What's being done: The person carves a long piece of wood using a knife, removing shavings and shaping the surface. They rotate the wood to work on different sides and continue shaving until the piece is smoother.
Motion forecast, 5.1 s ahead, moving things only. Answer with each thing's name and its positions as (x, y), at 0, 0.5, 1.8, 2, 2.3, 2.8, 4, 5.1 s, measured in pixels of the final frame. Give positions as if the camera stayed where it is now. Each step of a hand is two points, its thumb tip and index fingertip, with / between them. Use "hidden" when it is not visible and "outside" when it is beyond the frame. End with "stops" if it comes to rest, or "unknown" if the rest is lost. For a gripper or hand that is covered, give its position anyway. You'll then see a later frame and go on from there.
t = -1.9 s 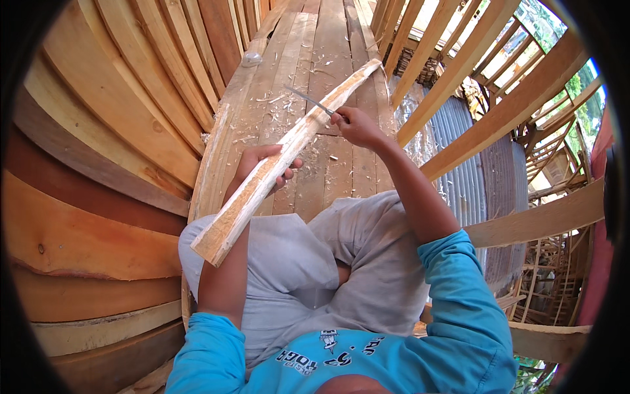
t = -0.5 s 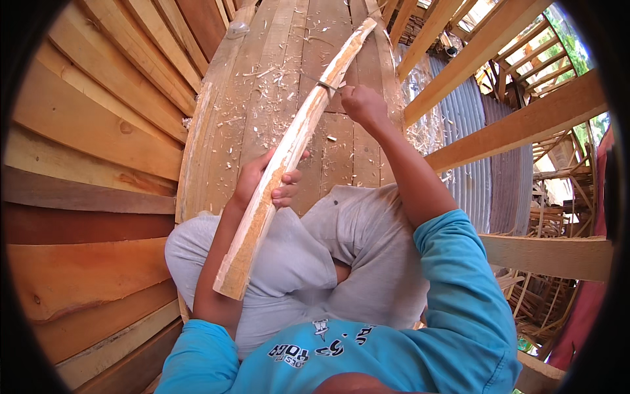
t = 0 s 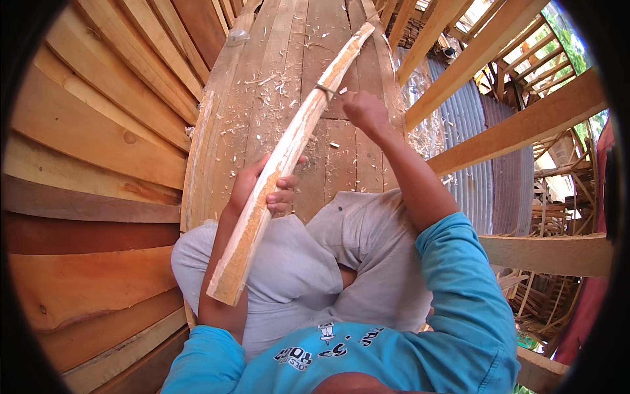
long pale wooden stick: (286, 153) (281, 150) (282, 164) (293, 167) (291, 166) (262, 160) (278, 156) (277, 164)
metal-bladed knife: (327, 91) (282, 137) (290, 131) (327, 96) (329, 90) (289, 113) (305, 98) (308, 88)
left hand: (267, 152)/(302, 159) (262, 149)/(295, 160) (266, 164)/(289, 180) (274, 166)/(295, 183) (267, 167)/(295, 183) (255, 162)/(280, 166) (266, 162)/(286, 171) (269, 167)/(291, 181)
right hand: (341, 98)/(345, 110) (310, 124)/(321, 136) (322, 115)/(331, 132) (344, 96)/(351, 113) (340, 93)/(350, 109) (316, 103)/(327, 118) (320, 95)/(330, 115) (329, 88)/(337, 106)

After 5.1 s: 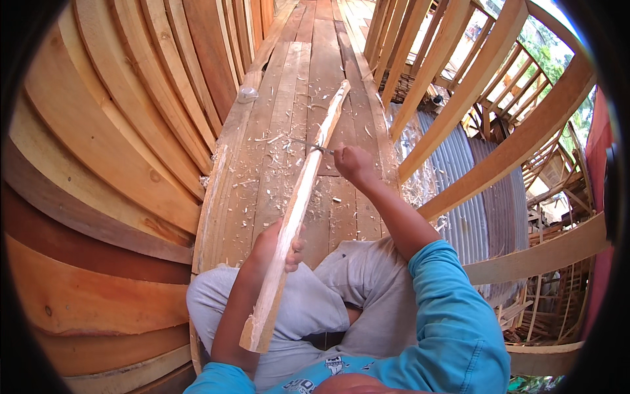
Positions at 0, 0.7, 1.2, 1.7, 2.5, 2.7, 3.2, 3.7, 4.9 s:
long pale wooden stick: (294, 215) (297, 218) (277, 216) (282, 214) (287, 214) (288, 218) (294, 220) (291, 222) (291, 224)
metal-bladed knife: (319, 149) (321, 168) (280, 192) (295, 177) (308, 157) (295, 177) (300, 177) (312, 160) (307, 166)
left hand: (287, 217)/(306, 229) (283, 220)/(303, 234) (272, 212)/(288, 219) (268, 211)/(291, 223) (274, 212)/(294, 229) (279, 215)/(297, 232) (283, 219)/(298, 241) (280, 223)/(294, 237) (277, 228)/(289, 243)
right hand: (337, 149)/(344, 164) (335, 154)/(343, 168) (310, 172)/(322, 190) (313, 169)/(326, 185) (322, 157)/(334, 174) (323, 158)/(334, 173) (324, 154)/(334, 169) (331, 152)/(341, 168) (328, 152)/(340, 166)

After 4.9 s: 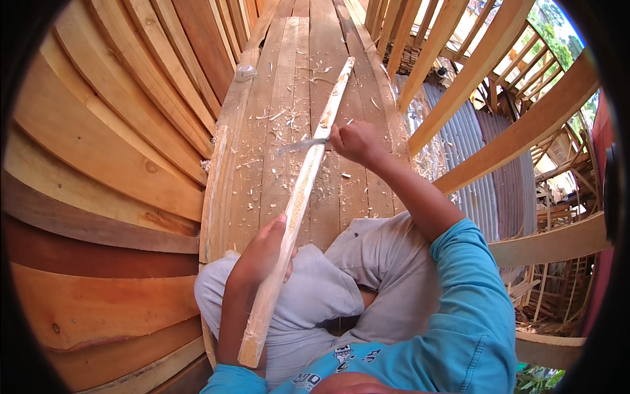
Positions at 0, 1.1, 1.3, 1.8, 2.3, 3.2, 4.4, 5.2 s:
long pale wooden stick: (297, 205) (300, 208) (296, 207) (299, 206) (291, 206) (321, 201) (314, 206) (317, 203)
metal-bladed knife: (312, 142) (338, 110) (311, 146) (323, 116) (329, 104) (356, 111) (345, 126) (356, 135)
left hand: (283, 211)/(297, 226) (287, 215)/(301, 231) (281, 214)/(297, 229) (288, 215)/(301, 229) (276, 214)/(286, 234) (305, 211)/(317, 230) (308, 200)/(322, 220) (308, 200)/(323, 220)
right hand: (333, 126)/(347, 140) (359, 106)/(367, 118) (330, 131)/(346, 145) (343, 109)/(356, 123) (335, 111)/(338, 137) (352, 123)/(356, 138) (348, 135)/(362, 144) (353, 126)/(371, 144)

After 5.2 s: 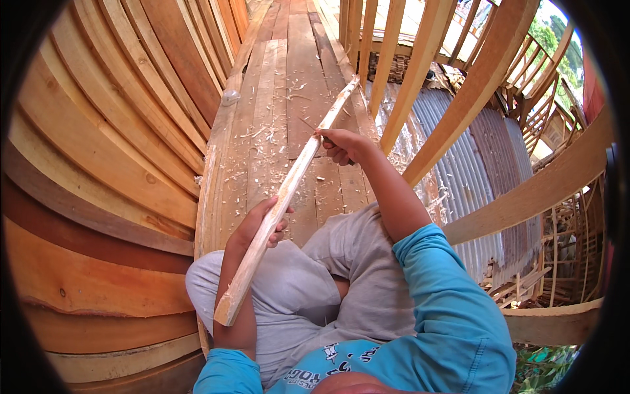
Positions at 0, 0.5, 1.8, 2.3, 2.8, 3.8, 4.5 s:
metal-bladed knife: (321, 138) (314, 132) (315, 130) (308, 132) (315, 130) (320, 130) (307, 118)
left hand: (275, 195)/(291, 213) (274, 196)/(291, 214) (272, 198)/(289, 214) (272, 199)/(289, 215) (270, 195)/(286, 213) (293, 192)/(298, 208) (284, 200)/(288, 193)
right hand: (318, 131)/(335, 144) (312, 138)/(336, 149) (320, 137)/(335, 144) (316, 136)/(324, 152) (326, 133)/(331, 138) (335, 118)/(344, 130) (315, 121)/(325, 152)

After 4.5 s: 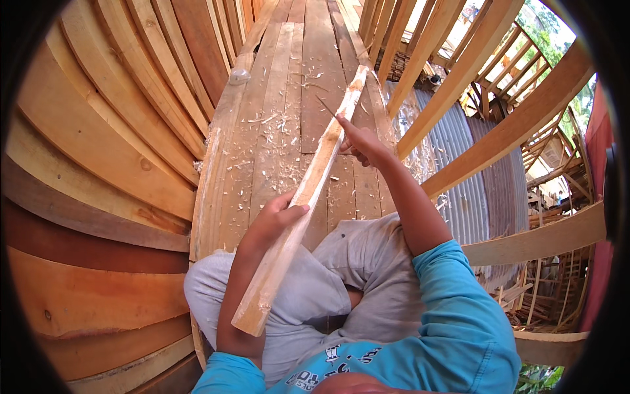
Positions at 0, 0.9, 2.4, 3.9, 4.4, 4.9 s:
long pale wooden stick: (306, 197) (310, 163) (319, 155) (327, 154) (328, 156) (323, 158)
metal-bladed knife: (332, 113) (330, 116) (309, 153) hidden (326, 149) (305, 179)
left hand: (307, 205)/(308, 196) (294, 210)/(307, 202) (283, 175)/(306, 185) (290, 190)/(310, 202) (295, 195)/(299, 208) (302, 221)/(295, 216)
right hand: (341, 118)/(345, 152) (338, 130)/(343, 135) (333, 151)/(339, 170) (375, 138)/(375, 152) (338, 156)/(343, 162) (324, 172)/(335, 184)

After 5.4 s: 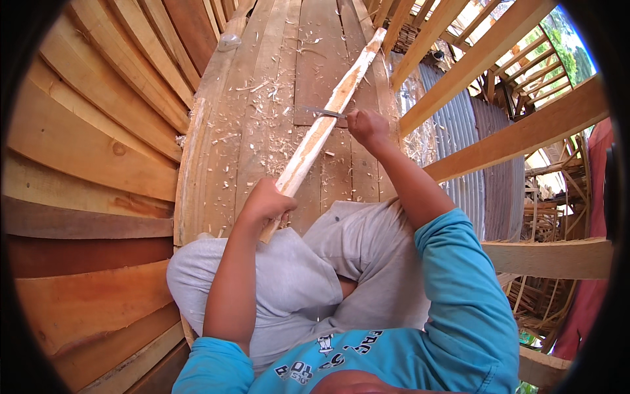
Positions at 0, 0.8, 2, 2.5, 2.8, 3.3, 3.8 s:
metal-bladed knife: (330, 113) (331, 108) (328, 121) (343, 101) (322, 127) (349, 99) hidden
right hand: (352, 111)/(358, 123) (351, 110)/(354, 125) (350, 115)/(357, 133) (362, 101)/(366, 117) (336, 119)/(347, 131) (369, 101)/(374, 115) (380, 106)/(381, 115)

